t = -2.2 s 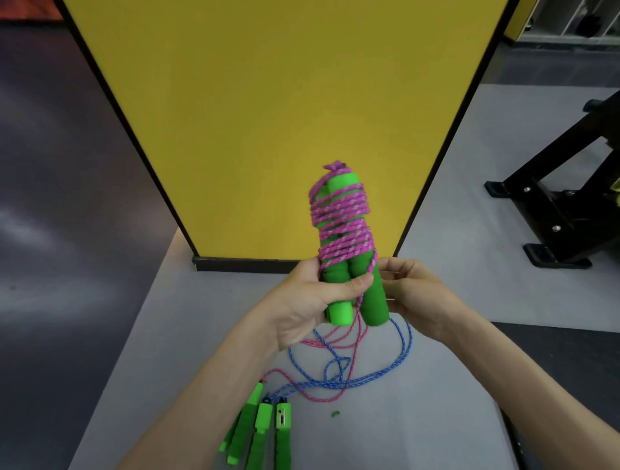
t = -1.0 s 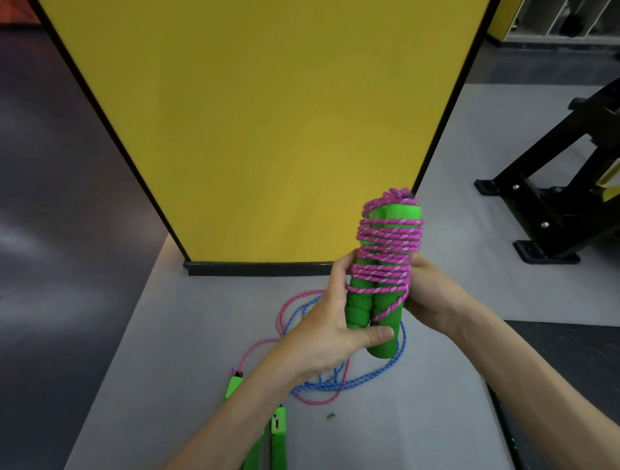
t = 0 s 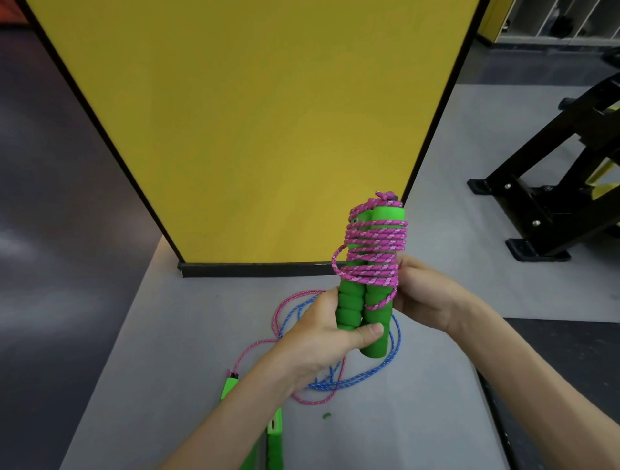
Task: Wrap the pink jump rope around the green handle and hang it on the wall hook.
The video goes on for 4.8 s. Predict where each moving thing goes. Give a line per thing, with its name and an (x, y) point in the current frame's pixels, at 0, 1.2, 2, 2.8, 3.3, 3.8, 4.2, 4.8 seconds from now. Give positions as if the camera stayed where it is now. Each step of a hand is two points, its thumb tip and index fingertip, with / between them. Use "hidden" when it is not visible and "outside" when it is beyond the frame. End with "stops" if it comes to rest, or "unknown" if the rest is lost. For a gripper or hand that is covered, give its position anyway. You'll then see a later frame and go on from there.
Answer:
pink jump rope with green handles: (371, 271) (384, 276) (349, 244) (328, 252) (331, 254) (332, 254) (331, 250) (349, 253)
left hand: (378, 329)/(375, 302) (391, 334)/(393, 308) (355, 273)/(368, 271) (334, 280)/(330, 296) (350, 294)/(331, 290) (334, 277)/(328, 289) (337, 265)/(338, 283) (357, 274)/(360, 267)
right hand: (367, 286)/(349, 285) (363, 264)/(356, 269) (351, 270)/(339, 273) (338, 294)/(334, 275) (338, 303)/(335, 278) (339, 308)/(336, 280) (342, 305)/(339, 280) (363, 266)/(346, 280)

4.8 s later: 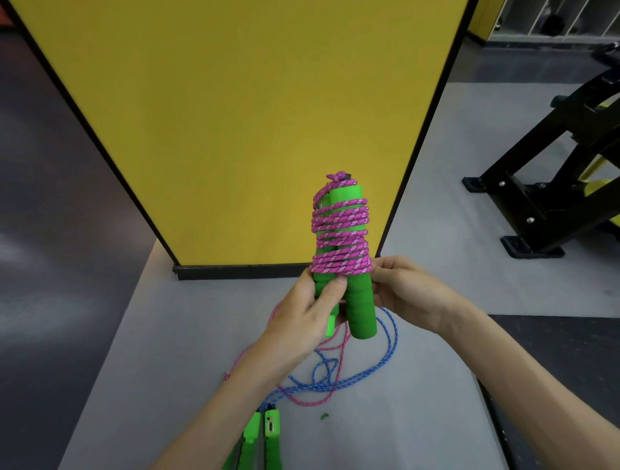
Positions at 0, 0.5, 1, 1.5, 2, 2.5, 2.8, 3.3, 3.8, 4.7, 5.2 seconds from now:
pink jump rope with green handles: (342, 254) (366, 264) (345, 255) (347, 258) (352, 260) (352, 264) (352, 264) (342, 258) (343, 262) (323, 227) outside
left hand: (349, 275)/(353, 268) (392, 325)/(372, 289) (378, 302)/(358, 272) (378, 303)/(356, 278) (376, 295)/(344, 289) (373, 298)/(339, 291) (370, 300)/(335, 285) (365, 300)/(328, 279) (350, 268)/(320, 240) (322, 225)/(311, 208) outside
right hand: (356, 266)/(340, 281) (373, 249)/(367, 261) (355, 258)/(327, 259) (348, 272)/(342, 270) (355, 271)/(346, 275) (356, 274)/(351, 284) (346, 260)/(331, 268) (351, 261)/(345, 248) (352, 265)/(346, 253) (332, 238)/(327, 217) outside

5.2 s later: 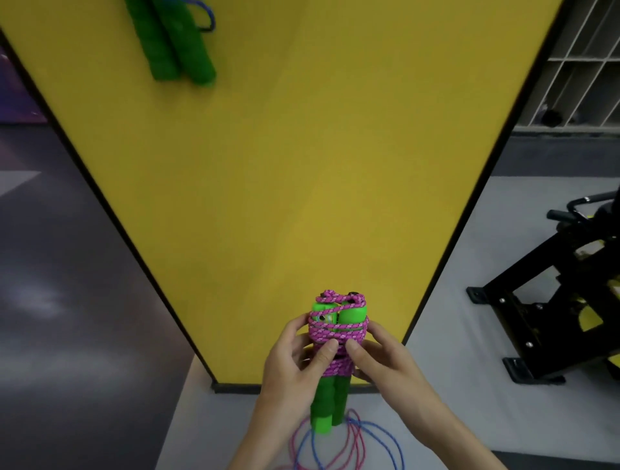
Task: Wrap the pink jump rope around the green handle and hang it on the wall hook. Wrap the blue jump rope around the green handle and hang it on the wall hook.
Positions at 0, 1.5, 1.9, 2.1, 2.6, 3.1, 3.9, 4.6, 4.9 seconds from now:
pink jump rope with green handles: (336, 354) outside (245, 12) (246, 20) (246, 18) (246, 17) (240, 9) (240, 9) hidden
left hand: (343, 341)/(322, 318) outside outside outside outside outside outside (272, 191)/(296, 189) (301, 336)/(315, 331)
right hand: (346, 344)/(338, 319) outside outside outside outside outside outside (355, 187)/(327, 192) (342, 340)/(328, 338)

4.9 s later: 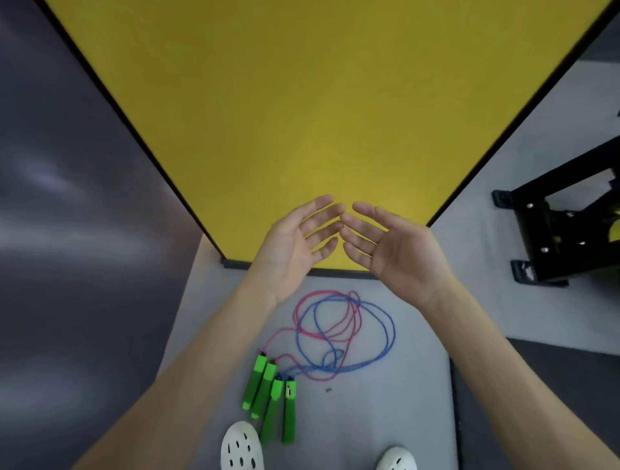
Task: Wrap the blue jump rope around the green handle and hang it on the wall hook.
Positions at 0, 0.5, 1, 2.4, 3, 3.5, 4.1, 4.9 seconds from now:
blue jump rope with green handles: (325, 366) (325, 366) (325, 366) (328, 367) (348, 402) (345, 386) stops
left hand: (318, 203)/(336, 198) (320, 323)/(326, 321) (290, 381)/(292, 377) (347, 361)/(345, 344) (364, 386)/(361, 382) (360, 363)/(359, 376) (360, 357)/(361, 368) (358, 357)/(361, 364)
right hand: (370, 210)/(351, 207) (326, 323)/(321, 320) (318, 376)/(311, 373) (355, 344)/(356, 340) (382, 349)/(375, 346) (367, 341)/(365, 344) (360, 345)/(358, 348) (360, 349)/(357, 348)

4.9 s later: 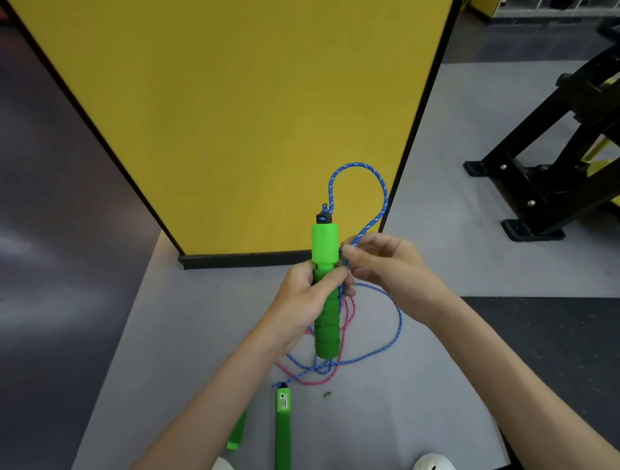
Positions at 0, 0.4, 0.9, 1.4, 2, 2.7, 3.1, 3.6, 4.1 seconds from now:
left hand: (346, 270)/(352, 276) (354, 281)/(358, 292) (359, 288)/(357, 294) (355, 279)/(358, 291) (355, 277)/(352, 275) (363, 285)/(355, 295) (361, 276)/(354, 293) (355, 274)/(352, 283) (356, 276)/(353, 282)
right hand: (345, 248)/(342, 255) (371, 222)/(368, 231) (363, 236)/(363, 240) (352, 238)/(356, 247) (358, 235)/(361, 241) (370, 225)/(373, 234) (352, 245)/(356, 252) (340, 256)/(347, 259) (339, 260)/(346, 265)

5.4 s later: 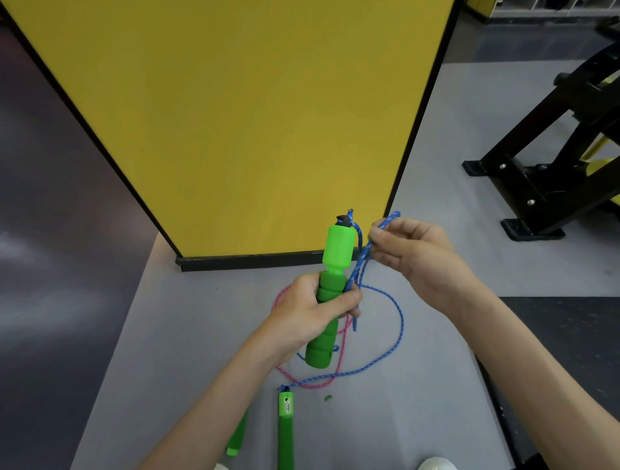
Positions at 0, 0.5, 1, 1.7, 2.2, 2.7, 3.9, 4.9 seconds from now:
left hand: (360, 291)/(358, 298) (359, 289)/(358, 294) (358, 287)/(358, 288) (362, 293)/(359, 299) (361, 289)/(359, 295) (360, 286)/(359, 289) (356, 283)/(353, 279) (358, 288)/(358, 293)
right hand: (368, 234)/(372, 234) (357, 245)/(361, 248) (350, 260)/(350, 256) (373, 225)/(377, 225) (368, 235)/(370, 231) (355, 250)/(358, 242) (341, 261)/(339, 250) (353, 237)/(360, 249)

